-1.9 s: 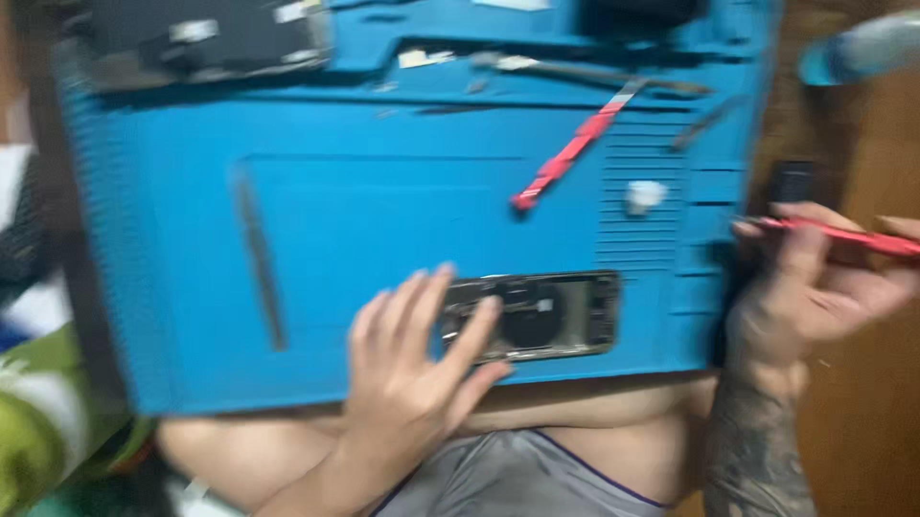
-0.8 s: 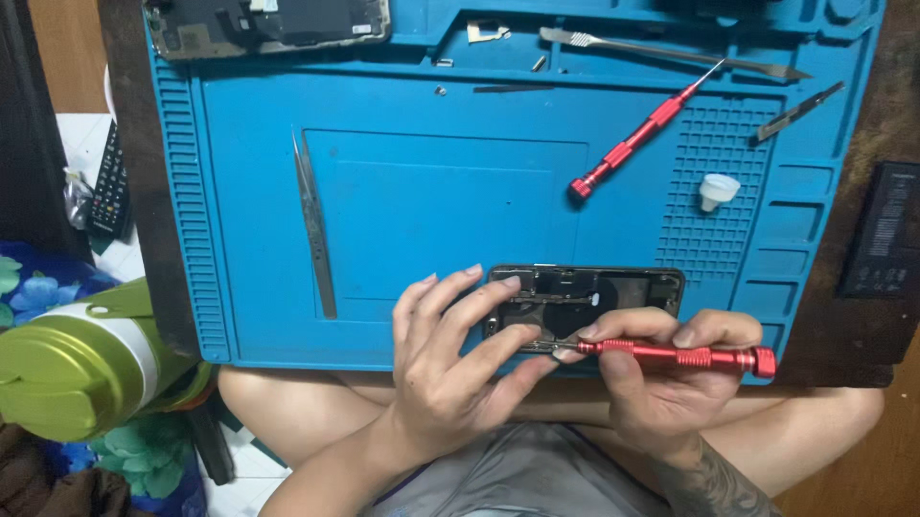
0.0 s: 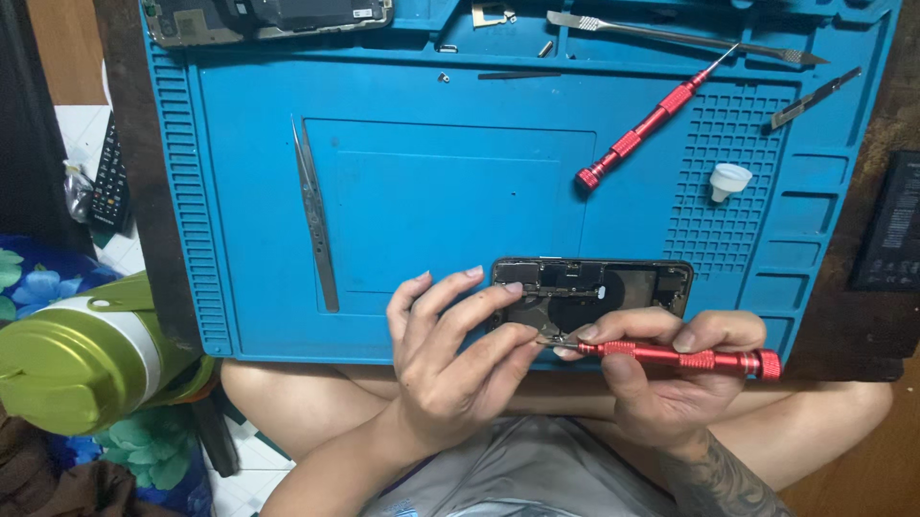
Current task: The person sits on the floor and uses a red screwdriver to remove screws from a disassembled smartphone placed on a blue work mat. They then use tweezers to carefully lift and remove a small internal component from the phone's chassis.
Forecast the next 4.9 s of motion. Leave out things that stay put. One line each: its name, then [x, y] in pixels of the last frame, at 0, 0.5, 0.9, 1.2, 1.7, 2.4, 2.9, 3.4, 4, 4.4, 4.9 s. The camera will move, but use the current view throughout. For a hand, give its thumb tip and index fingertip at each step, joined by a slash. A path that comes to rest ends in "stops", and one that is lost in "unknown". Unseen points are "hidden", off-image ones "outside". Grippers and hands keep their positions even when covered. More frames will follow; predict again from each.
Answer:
red screwdriver: [673, 358] [672, 353] [667, 352] [689, 345] [732, 267] [698, 302] [689, 298] [660, 291] [634, 287] stops
left hand: [536, 341]/[528, 343] [541, 340]/[529, 344] [539, 340]/[533, 348] [555, 349]/[537, 326] [585, 352]/[563, 291] [589, 342]/[564, 291] [588, 344]/[566, 286] [590, 348]/[567, 281] stops
right hand: [609, 350]/[646, 349] [612, 351]/[683, 348] [606, 353]/[679, 347] [629, 347]/[696, 335] [662, 279]/[725, 255] [630, 307]/[680, 272] [620, 307]/[660, 278] [648, 304]/[621, 288] [589, 309]/[651, 312] [595, 312]/[645, 306] [593, 312]/[660, 308]

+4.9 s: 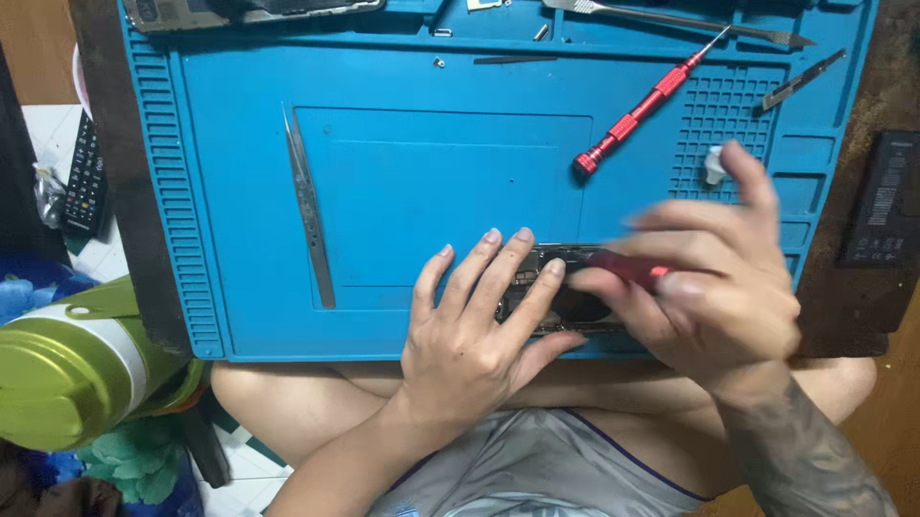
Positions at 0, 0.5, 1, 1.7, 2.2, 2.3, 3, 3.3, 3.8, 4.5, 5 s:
red screwdriver: [627, 269] [635, 264] [635, 270] outside outside outside [696, 239] [682, 250] [630, 288] [640, 289] [675, 274]
left hand: [586, 341]/[559, 273] [590, 343]/[560, 274] [591, 344]/[563, 275] [585, 362]/[574, 287] [482, 401]/[484, 394] [470, 435]/[448, 451] [566, 360]/[535, 270] [569, 364]/[536, 271] [566, 365]/[536, 270] [567, 363]/[538, 270] [569, 370]/[539, 273]
right hand: [590, 300]/[658, 291] [597, 300]/[677, 285] [592, 295]/[666, 292] outside outside [897, 434]/[893, 441] [622, 246]/[776, 207] [617, 254]/[762, 225] [578, 294]/[638, 284] [611, 296]/[655, 279] [625, 280]/[774, 261]

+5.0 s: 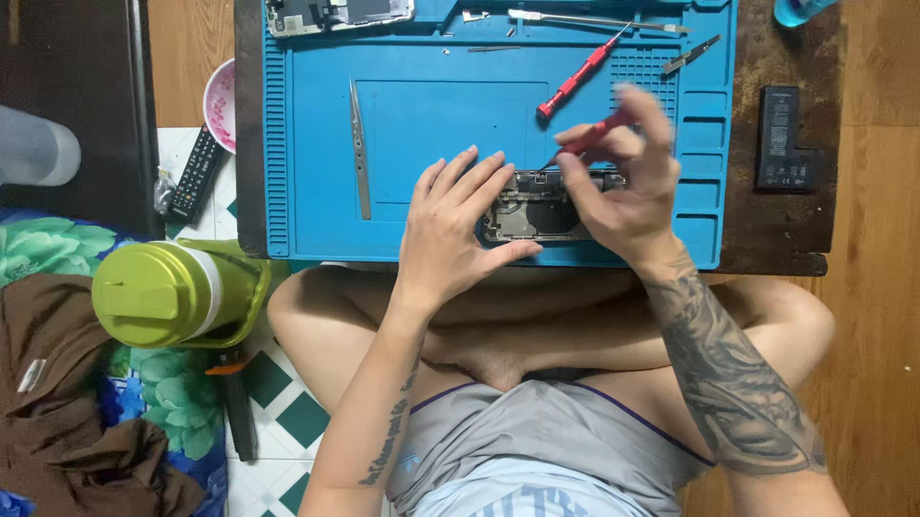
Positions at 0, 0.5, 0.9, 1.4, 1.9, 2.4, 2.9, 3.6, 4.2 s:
red screwdriver: [589, 136] [591, 130] [570, 141] [569, 146] [534, 152] [536, 143] [540, 137] [556, 92] [596, 135]
left hand: [541, 253]/[514, 174] [506, 188]/[498, 193] [507, 188]/[501, 188] [506, 189]/[504, 188] [507, 189]/[503, 188] [505, 188]/[500, 189] [488, 155]/[479, 158] [469, 139]/[464, 143] [517, 177]/[501, 172]
right hand: [568, 162]/[630, 98] [553, 156]/[632, 90] [543, 166]/[603, 108] [541, 165]/[599, 114] [515, 171]/[529, 137] [518, 167]/[530, 127] [513, 169]/[542, 110] [526, 110]/[565, 84] [559, 132]/[614, 134]

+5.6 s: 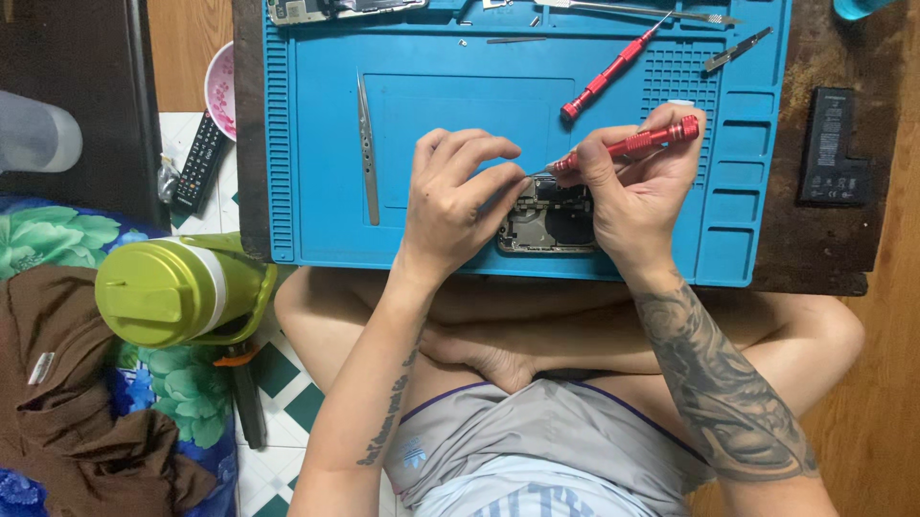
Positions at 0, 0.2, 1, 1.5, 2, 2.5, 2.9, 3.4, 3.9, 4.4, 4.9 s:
red screwdriver: [621, 148] [617, 148] [655, 130] [640, 134] [626, 136] [609, 144] [614, 151] [619, 148] [619, 149] [606, 150] [882, 259]
open smartphone chassis: [563, 215] [564, 216] [586, 208] stops
left hand: [528, 179]/[514, 186] [529, 180]/[515, 186] [567, 273]/[554, 195] [570, 271]/[554, 195] [568, 270]/[555, 196] [567, 270]/[554, 196] [568, 274]/[556, 195] [568, 273]/[555, 196] [568, 273]/[557, 195] [567, 272]/[555, 198] [556, 253]/[555, 189]
right hand: [585, 143]/[645, 144] [580, 144]/[645, 143] [602, 151]/[712, 96] [588, 154]/[685, 101] [603, 157]/[654, 107] [583, 164]/[625, 123] [576, 178]/[637, 129] [574, 169]/[624, 122] [573, 176]/[630, 129] [584, 173]/[624, 131] [825, 225]/[875, 239]

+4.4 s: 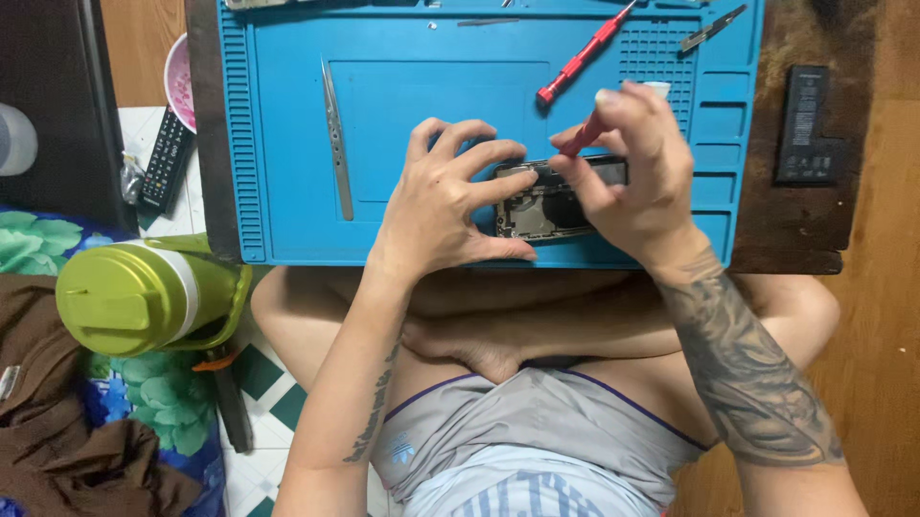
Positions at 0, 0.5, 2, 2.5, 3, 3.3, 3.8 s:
red screwdriver: [582, 136] [857, 239] [792, 430] [798, 365] [791, 373] [795, 378] [795, 369]
left hand: [547, 262]/[532, 187] [536, 244]/[532, 178] unknown
right hand: [561, 160]/[599, 116] [801, 206]/[850, 219] [793, 411]/[811, 383] [790, 343]/[799, 324] [772, 369]/[789, 346] [776, 375]/[790, 352] [766, 380]/[775, 346]

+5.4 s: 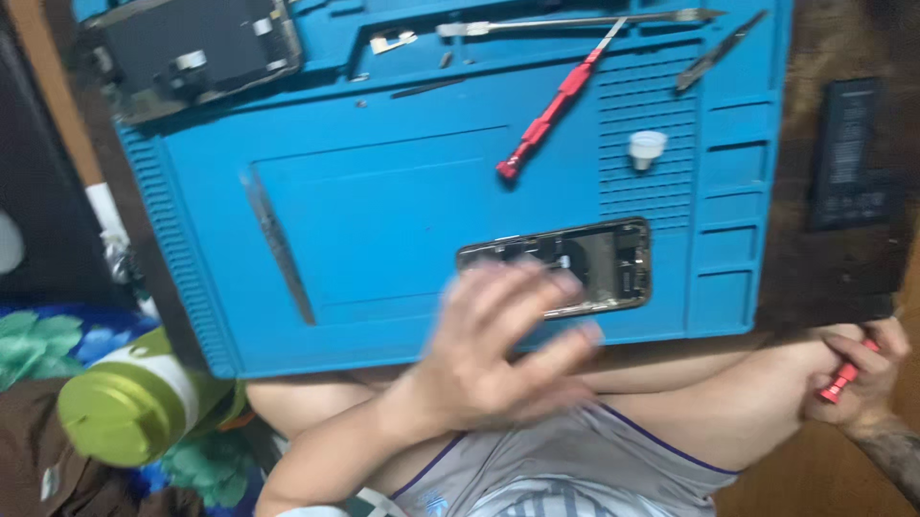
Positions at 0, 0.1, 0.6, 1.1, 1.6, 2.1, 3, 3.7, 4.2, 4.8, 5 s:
red screwdriver: [848, 371] [844, 371] [842, 368] [882, 209] [691, 83] [665, 77] [549, 76] [524, 61] [558, 47] stops
bottle of blue liquid: outside outside outside outside outside outside outside outside [742, 307] [671, 344] [671, 344]
left hand: [594, 406]/[590, 346] [567, 362]/[552, 291] [536, 331]/[513, 252] [557, 146]/[531, 177] [579, 110]/[576, 81] [561, 113]/[558, 94] [535, 112]/[498, 93] [534, 86]/[515, 51] [587, 192]/[585, 139] [584, 183]/[573, 127] [583, 185]/[570, 131]
right hand: [817, 381]/[832, 341] [816, 383]/[828, 344] [812, 382]/[824, 344] outside/[826, 106] [651, 79]/[604, 79] [587, 119]/[597, 87] [570, 87]/[585, 91] outside [699, 329]/[759, 282] [644, 356]/[678, 313] [643, 354]/[672, 312]

